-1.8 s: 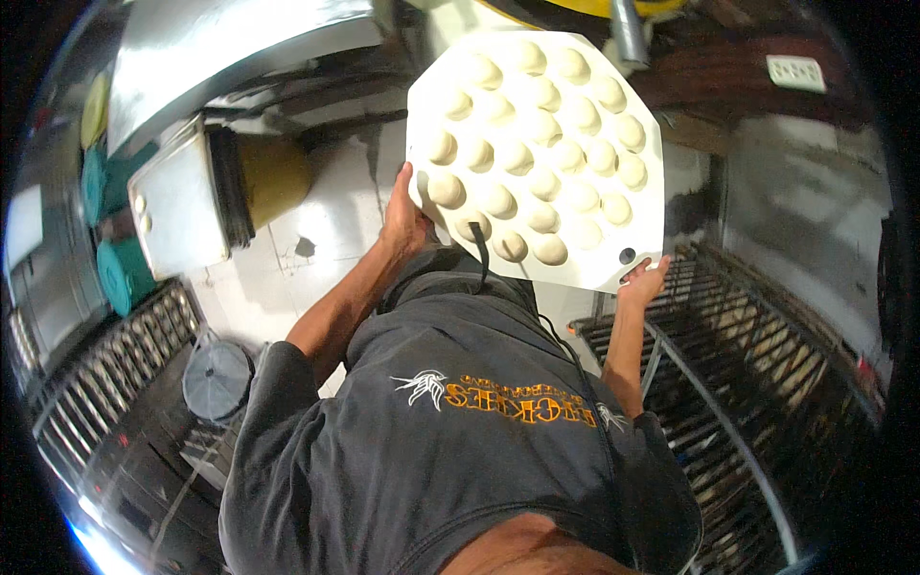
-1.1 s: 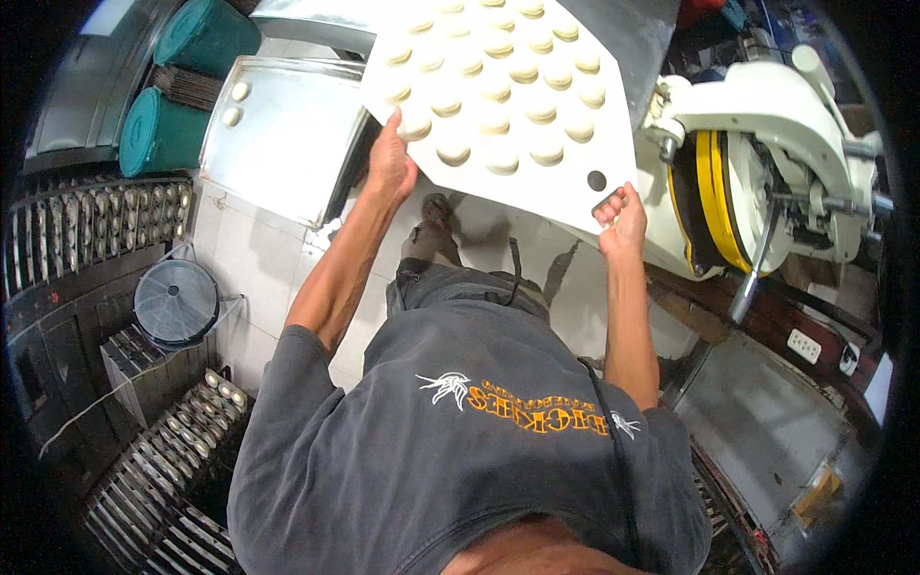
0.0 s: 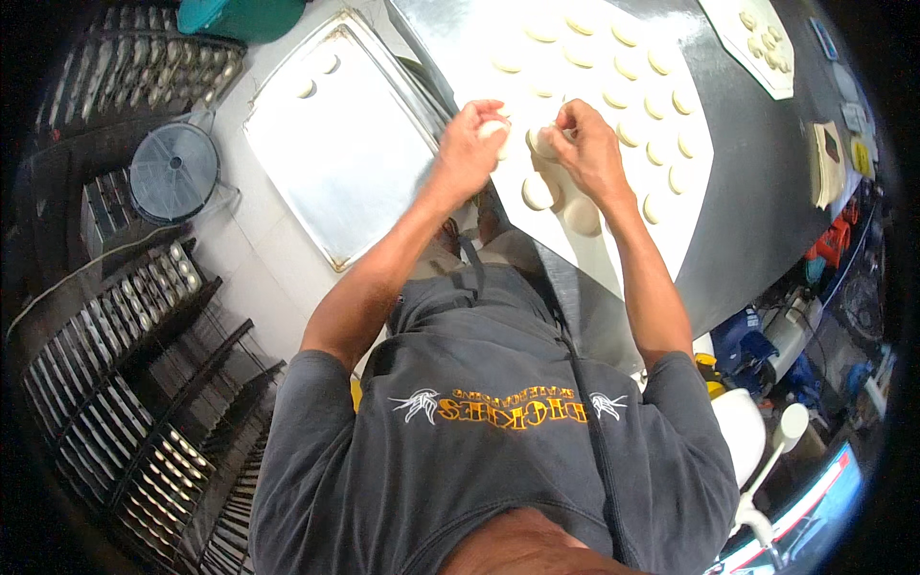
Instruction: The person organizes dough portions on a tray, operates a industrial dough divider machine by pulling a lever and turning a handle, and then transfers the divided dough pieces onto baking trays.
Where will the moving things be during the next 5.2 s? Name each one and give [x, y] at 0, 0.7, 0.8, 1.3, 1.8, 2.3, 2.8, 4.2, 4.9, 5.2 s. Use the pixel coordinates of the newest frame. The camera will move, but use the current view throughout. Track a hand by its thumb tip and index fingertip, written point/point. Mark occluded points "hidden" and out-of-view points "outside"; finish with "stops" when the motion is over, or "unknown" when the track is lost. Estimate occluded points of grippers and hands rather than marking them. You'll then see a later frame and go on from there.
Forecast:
dough ball: hidden [466, 134] [428, 159] [345, 225] [331, 229] stops
dough ball: hidden hidden [406, 167] [373, 189] [349, 207] [386, 190] hidden [366, 209] stops
dough ball: hidden [546, 83] [550, 80] [379, 194] [415, 182] [410, 172] hidden [384, 194] stops
dough ball: hidden hidden hidden hidden hidden hidden hidden [311, 209] [292, 139] [279, 144]
dough ball: hidden hidden hidden hidden hidden hidden hidden [316, 157] [312, 134] [269, 119]
left hand: [509, 127]/[508, 113] [485, 140]/[472, 126] [442, 163]/[430, 148] [354, 220]/[347, 213] [367, 205]/[364, 185] [399, 189]/[395, 172] [527, 61]/[515, 33] [327, 193]/[317, 191] [302, 134]/[286, 125] [297, 160]/[280, 154]
right hand: [544, 136]/[562, 123] [554, 70]/[570, 62] [554, 72]/[569, 66] [388, 186]/[399, 164] [407, 183]/[420, 161] [418, 174]/[418, 154] [587, 103]/[597, 82] [313, 171]/[320, 151] [315, 136]/[322, 119] [273, 114]/[275, 98]

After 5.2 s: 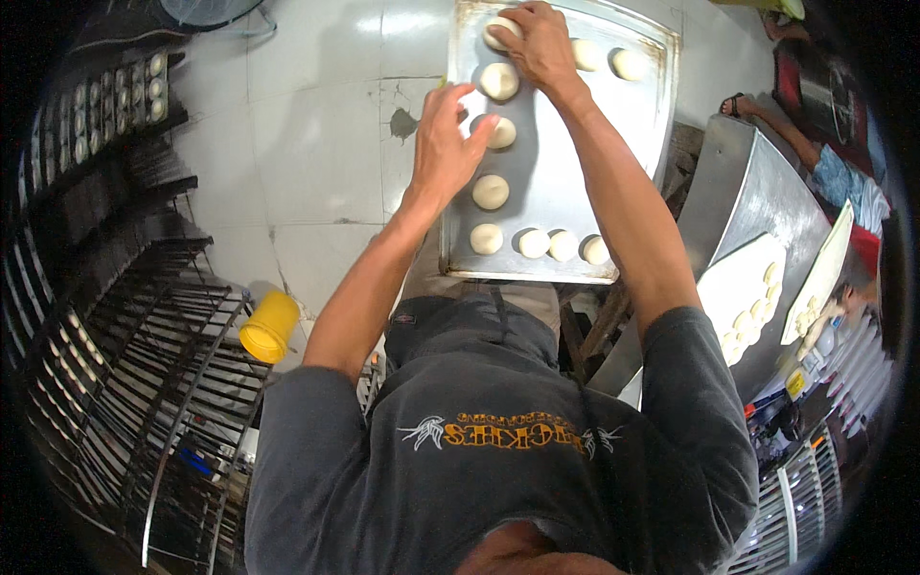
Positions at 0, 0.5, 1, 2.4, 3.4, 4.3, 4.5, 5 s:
dough ball: hidden hidden hidden [705, 262] [563, 142] stops
dough ball: hidden hidden hidden [724, 289] [567, 87] stops
dough ball: hidden hidden hidden hidden [511, 164] [606, 135] [628, 104] [625, 108]
left hand: [496, 118]/[474, 85] [628, 164]/[636, 145] [762, 260]/[773, 243] [552, 181]/[537, 157] [517, 172]/[518, 153] [606, 142]/[605, 117] [632, 106]/[625, 85] [607, 143]/[616, 95]
right hand: [501, 27]/[515, 10] [696, 226]/[699, 211] [734, 308]/[742, 308] [702, 260]/[713, 251] [565, 84]/[578, 68] [645, 138]/[654, 131] [632, 218]/[638, 208] [696, 303]/[705, 288]

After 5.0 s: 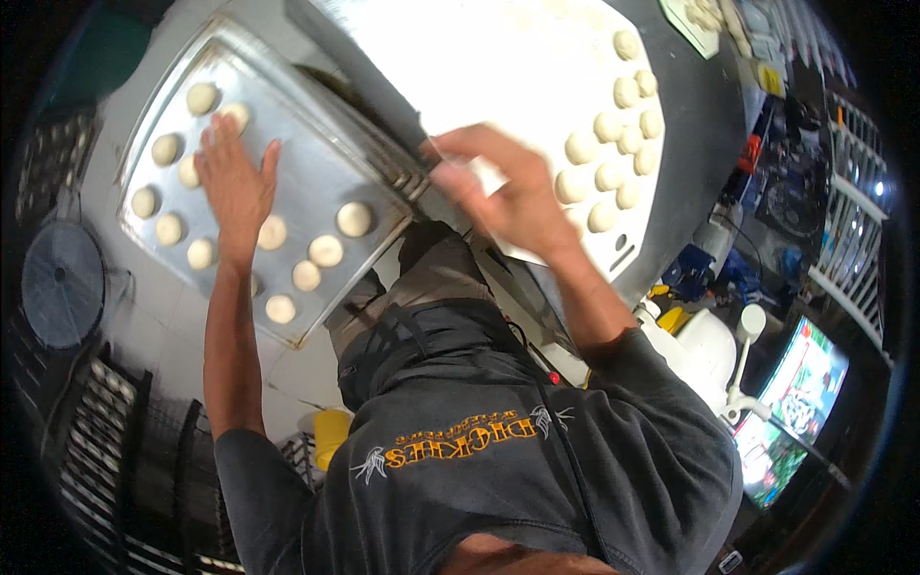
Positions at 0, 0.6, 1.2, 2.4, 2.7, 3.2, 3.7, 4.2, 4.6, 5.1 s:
metal baking tray: [262, 190] [262, 190] [262, 190] [283, 218] [276, 208] [269, 206] [234, 337] [243, 507] [238, 520] [223, 519]
dough ball: hidden hidden [387, 245] [317, 159] stops
left hand: [275, 143]/[230, 116] [583, 156]/[575, 136] [292, 138]/[265, 133] [273, 316]/[255, 310] [268, 306]/[253, 305] [241, 307]/[262, 307] [276, 402]/[284, 399] [300, 518]/[308, 509] [288, 524]/[292, 514] [265, 532]/[266, 524]
right hand: [453, 169]/[448, 141] [626, 101]/[643, 93] [388, 266]/[396, 231] [368, 192]/[376, 150] [371, 179]/[384, 150] [382, 130]/[391, 134] [305, 249]/[310, 227] [203, 464]/[206, 450] [192, 491]/[197, 487] [173, 491]/[177, 488]

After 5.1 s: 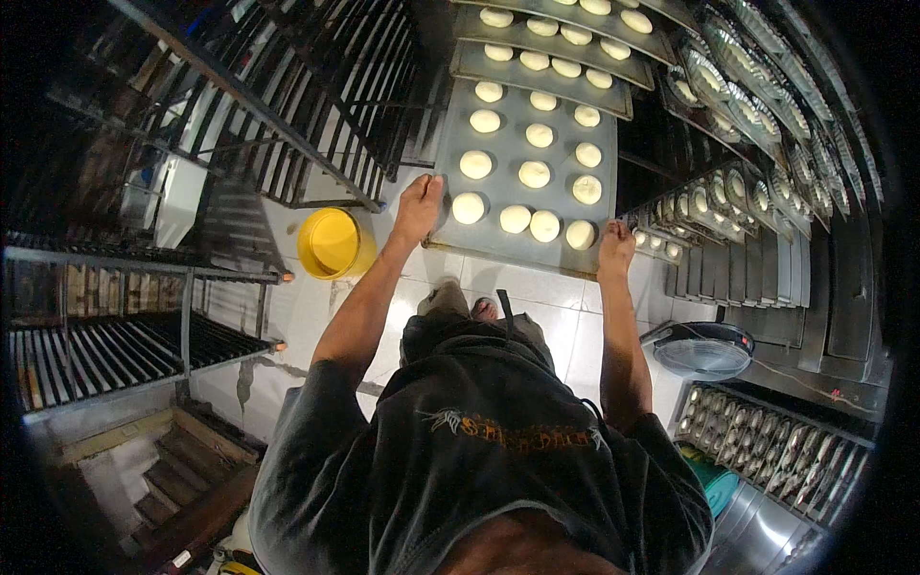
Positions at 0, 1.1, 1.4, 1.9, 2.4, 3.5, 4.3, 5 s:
metal baking tray: [529, 165] [531, 133] [531, 133] hidden hidden hidden hidden hidden
dough ball: hidden hidden hidden hidden hidden hidden outside [502, 563]
dough ball: hidden hidden hidden hidden hidden hidden outside [492, 570]
left hand: [441, 178]/[439, 192] [476, 115]/[484, 115] [481, 114]/[494, 118] [567, 347]/[568, 355] [470, 464]/[476, 462] outside outside [496, 563]/[507, 556]
right hand: [617, 223]/[609, 227] [584, 251]/[577, 259] [569, 284]/[560, 294] [505, 374]/[505, 379] [406, 501]/[403, 498] outside outside [486, 572]/[487, 570]

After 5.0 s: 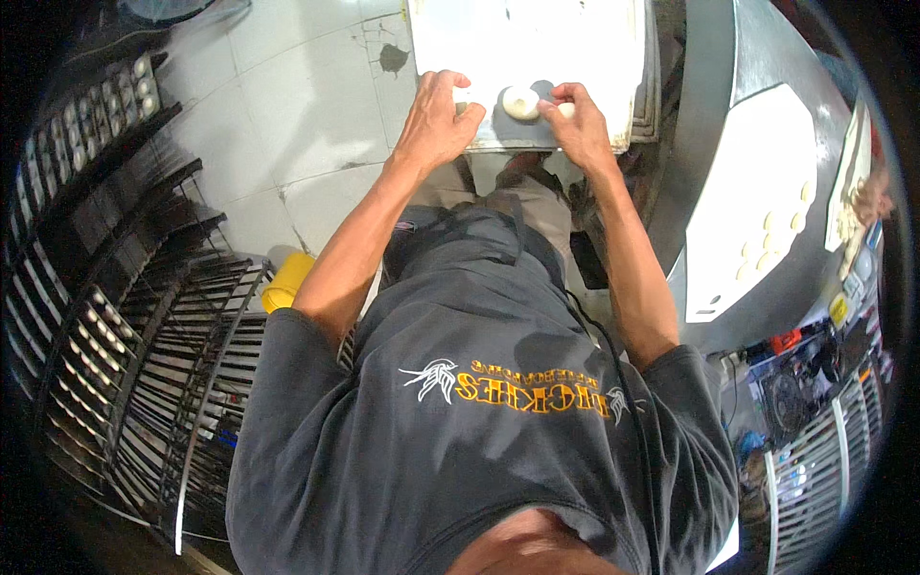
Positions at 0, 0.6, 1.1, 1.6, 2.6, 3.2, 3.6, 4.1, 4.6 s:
dough ball: [520, 102] [568, 103] stops
dough ball: [565, 109] [597, 104] stops
dough ball: hidden hidden hidden hidden [655, 106] [474, 58] stops
dough ball: hidden hidden hidden hidden [756, 231] [470, 12] [463, 1] stops
dough ball: hidden hidden hidden [747, 252] [621, 94] [437, 62] outside outside outside
dough ball: hidden hidden hidden [737, 264] [764, 256] [500, 12] [541, 33] outside outside
left hand: [480, 105]/[470, 81] [562, 120]/[575, 85] [559, 141]/[582, 100] [738, 250]/[753, 236] [644, 113]/[636, 85] [460, 59]/[446, 42] outside outside [456, 39]/[450, 18]
right hand: [543, 106]/[554, 96] [585, 117]/[605, 89] [612, 181]/[636, 148] [732, 261]/[735, 260] [751, 227]/[761, 222] [472, 15]/outside [531, 29]/[537, 20] outside outside

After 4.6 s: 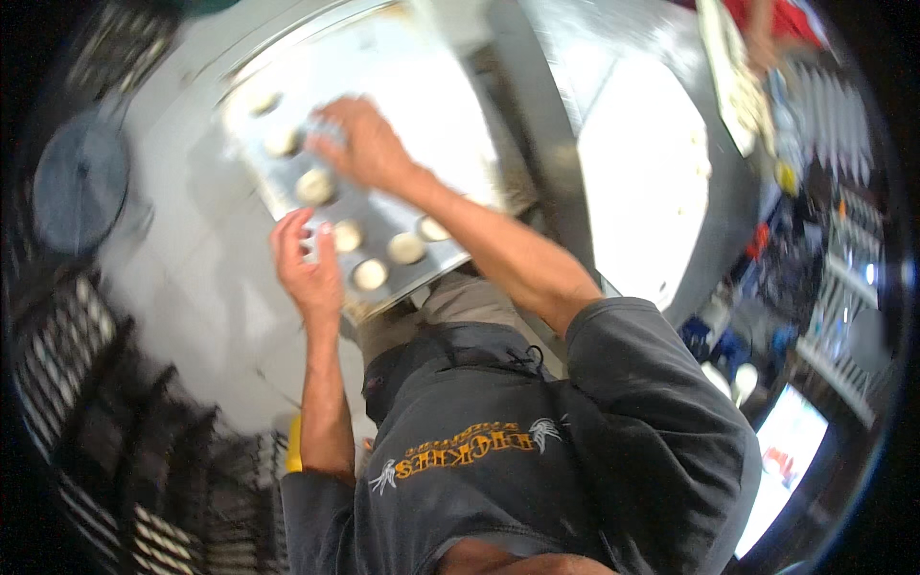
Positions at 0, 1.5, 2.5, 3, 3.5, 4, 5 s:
white octagonal dough divider plate: [644, 175] [644, 175] [644, 175] [644, 175] [644, 175] [644, 175] [624, 175]
dough ball: hidden [670, 123] [671, 220] [423, 117] stops
dough ball: hidden hidden hidden [382, 207] [405, 75] stops
dough ball: hidden [710, 178] [691, 252] [451, 115] [487, 163] [379, 34] [573, 55]
left hand: [326, 226]/[312, 209] [681, 123]/[657, 91] [447, 162]/[425, 150] [390, 205]/[379, 184] [414, 75]/[397, 67] [385, 215]/[370, 193] [661, 313]/[681, 285]
right hand: [313, 143]/[321, 114] [690, 163]/[684, 163] [670, 223]/[677, 205] [423, 116]/[438, 94] [490, 159]/[493, 140] [380, 31]/[390, 14] [628, 255]/[659, 232]

